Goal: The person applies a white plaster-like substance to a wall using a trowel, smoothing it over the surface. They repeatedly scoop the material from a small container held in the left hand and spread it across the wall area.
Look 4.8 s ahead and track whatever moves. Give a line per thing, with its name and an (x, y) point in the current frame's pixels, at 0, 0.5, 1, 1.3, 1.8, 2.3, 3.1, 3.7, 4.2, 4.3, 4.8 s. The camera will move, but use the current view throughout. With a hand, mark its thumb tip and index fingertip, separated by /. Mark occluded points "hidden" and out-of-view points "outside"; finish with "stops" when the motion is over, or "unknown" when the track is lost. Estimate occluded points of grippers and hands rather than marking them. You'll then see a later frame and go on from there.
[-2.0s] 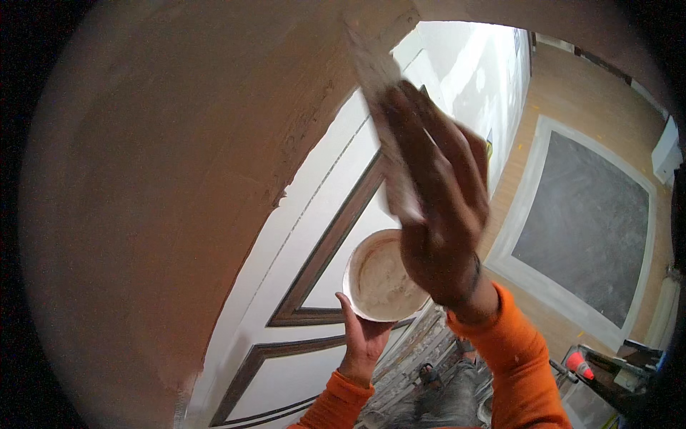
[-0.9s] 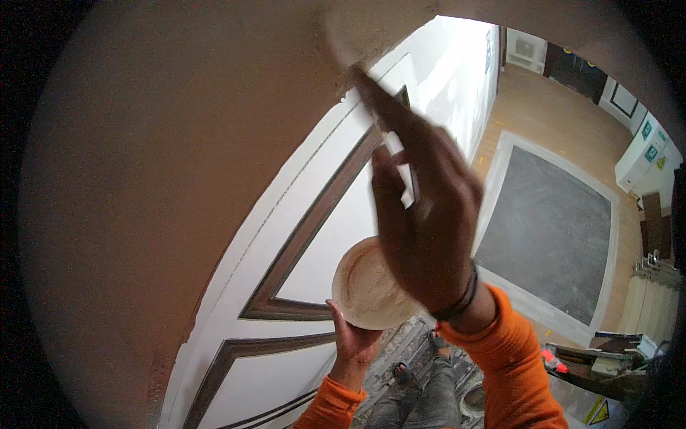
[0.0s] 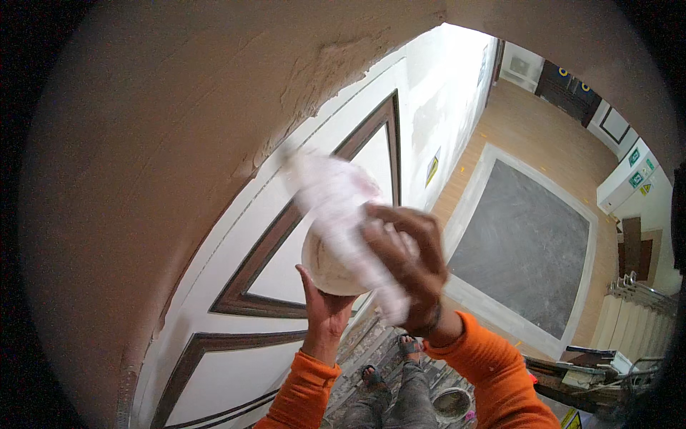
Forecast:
round white bowl of plaster: (334, 266) (346, 238) (323, 268) (282, 282) (306, 313) (310, 321) (312, 334) (316, 333) (323, 329) (334, 330) (333, 338)
flat plaster scraper blade: (341, 209) (355, 145) (421, 102) (283, 199) (310, 149) (357, 96) (298, 201) (401, 54) (397, 77) (414, 44) (464, 61)
left hand: (293, 265)/(324, 240) (312, 246)/(341, 221) (270, 291)/(296, 267) (247, 302)/(270, 279) (260, 329)/(283, 309) (265, 336)/(288, 320) (260, 345)/(284, 329) (271, 341)/(296, 328) (278, 335)/(302, 325) (288, 336)/(312, 325) (288, 348)/(312, 336)
right hand: (364, 254)/(363, 223) (359, 176)/(363, 127) (420, 136)/(405, 127) (292, 253)/(296, 226) (308, 181)/(309, 156) (364, 158)/(357, 94) (313, 214)/(301, 182) (392, 87)/(391, 63) (381, 120)/(394, 76) (408, 78)/(422, 48) (449, 89)/(460, 52)

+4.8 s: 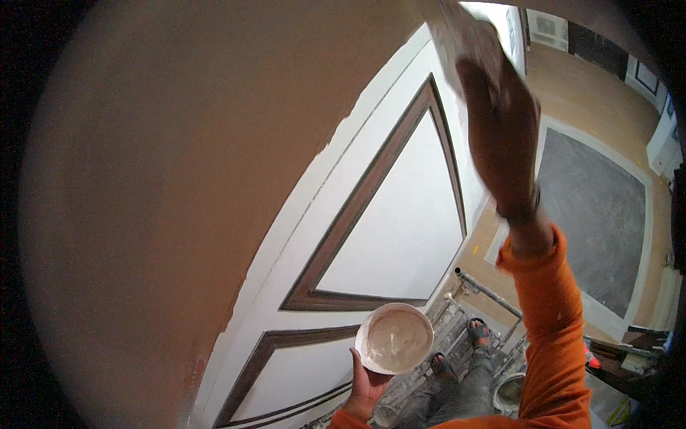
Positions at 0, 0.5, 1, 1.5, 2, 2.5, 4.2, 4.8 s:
round white bowl of plaster: (394, 339) (378, 355) (384, 355) (393, 345) (393, 357) hidden (353, 386) (364, 390)
flat plaster scraper blade: (463, 43) (383, 97) (458, 68) (499, 61) (447, 55) (226, 363) (229, 347) (247, 359)
left hand: (350, 351)/(375, 338) (333, 363)/(358, 351) (339, 363)/(366, 351) (349, 357)/(373, 344) (351, 366)/(375, 353) unknown
right hand: (459, 78)/(456, 35) (366, 152)/(357, 70) (473, 147)/(469, 94) (481, 101)/(478, 72) (450, 78)/(446, 29) (276, 401)/(242, 383) (254, 370)/(216, 365) (294, 388)/(252, 370)

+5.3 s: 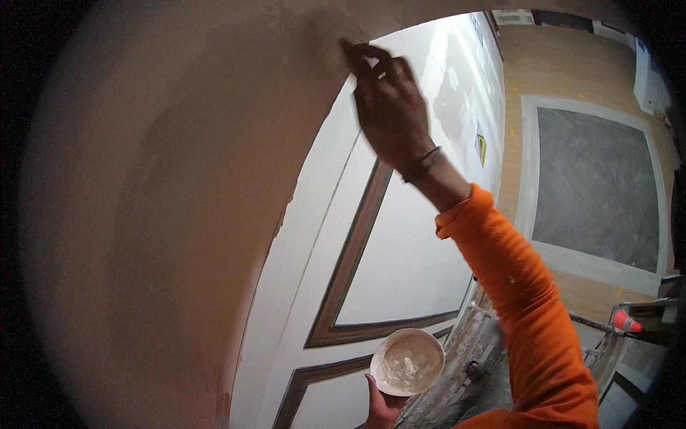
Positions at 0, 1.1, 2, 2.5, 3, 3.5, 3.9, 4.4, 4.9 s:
round white bowl of plaster: (407, 363) (403, 362) (413, 366) (412, 367) (414, 367) (412, 371) (397, 367) (382, 398) (388, 386)
flat plaster scraper blade: (343, 38) (308, 69) (357, 58) (281, 199) (293, 186) (276, 184) (390, 131) (297, 253) (377, 185)
left hand: (365, 375)/(390, 362) (360, 376)/(385, 362) (372, 379)/(396, 367) (371, 382)/(396, 369) (370, 383)/(395, 369) (373, 383)/(395, 373) (359, 380)/(384, 366) (350, 402)/(375, 388) (351, 397)/(375, 384)
right hand: (361, 91)/(344, 55) (342, 104)/(310, 71) (380, 75)/(373, 40) (344, 205)/(306, 171) (325, 198)/(299, 170) (314, 221)/(298, 193) (392, 167)/(401, 151) (306, 294)/(297, 280) (378, 219)/(378, 209)

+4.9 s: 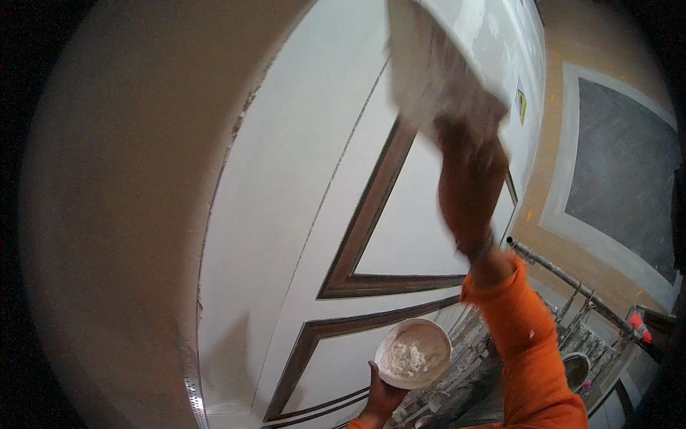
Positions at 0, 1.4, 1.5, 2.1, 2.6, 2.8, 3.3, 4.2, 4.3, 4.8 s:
round white bowl of plaster: (414, 353) (409, 351) (415, 350) (401, 365) (390, 366) (385, 366) (377, 366) (378, 381) (382, 379) (384, 380)
flat plaster scraper blade: (437, 73) (245, 219) (256, 251) (251, 273) (388, 67) (361, 95) (281, 339) (254, 322) (248, 308) (231, 351)
right hand: (437, 122)/(437, 108) (292, 237)/(245, 222) (296, 274)/(250, 265) (269, 309)/(244, 295) (398, 118)/(403, 96) (362, 142)/(367, 115) (297, 355)/(289, 333) (286, 383)/(264, 375) (289, 365)/(264, 356) (261, 365)/(223, 357)

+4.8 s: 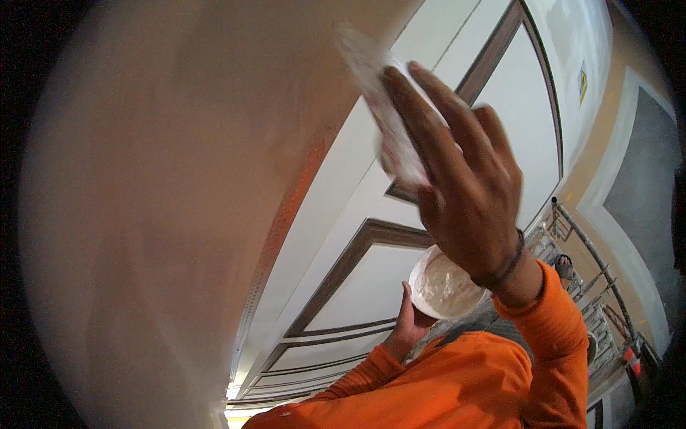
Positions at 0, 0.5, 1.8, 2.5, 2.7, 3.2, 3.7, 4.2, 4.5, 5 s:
round white bowl of plaster: (446, 284) (435, 299) (476, 250) (488, 260) (448, 273) (443, 268) (439, 291) (442, 279) (440, 287) (444, 274)
flat plaster scraper blade: (384, 113) (364, 145) (381, 206) (408, 170) (380, 96) (373, 117) (378, 123) (348, 125) (395, 161) (326, 249)
left hand: (404, 284)/(434, 279) (407, 285)/(437, 278) (411, 274)/(439, 265) (415, 268)/(441, 262) (407, 267)/(437, 260) (398, 271)/(427, 264) (409, 270)/(440, 266) (402, 277)/(433, 271) (404, 287)/(433, 266) unknown
right hand: (400, 158)/(388, 100) (358, 227)/(318, 200) (398, 256)/(363, 226) (403, 225)/(400, 174) (398, 199)/(373, 167) (405, 190)/(364, 166) (377, 174)/(364, 115) (368, 205)/(331, 184) (415, 208)/(384, 161) (331, 305)/(294, 278)

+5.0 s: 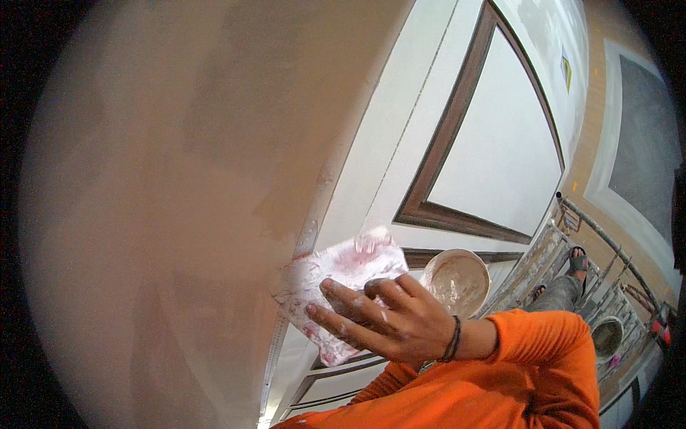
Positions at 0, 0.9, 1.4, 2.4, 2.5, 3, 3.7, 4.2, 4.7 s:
round white bowl of plaster: (451, 290) (455, 272) (448, 286) (444, 302) (444, 313) (459, 287) (511, 300) (535, 274) (546, 219)
flat plaster scraper blade: (341, 287) (340, 229) (342, 183) (341, 196) (361, 222) (344, 293) (613, 300) (601, 285) (621, 250)
right hand: (351, 330)/(319, 313) (343, 288)/(313, 253) (376, 235)/(349, 230) (360, 254)/(326, 237) (372, 274)/(337, 261) (348, 337)/(318, 318) (612, 315)/(613, 313) (602, 291)/(606, 288) (614, 270)/(620, 263)

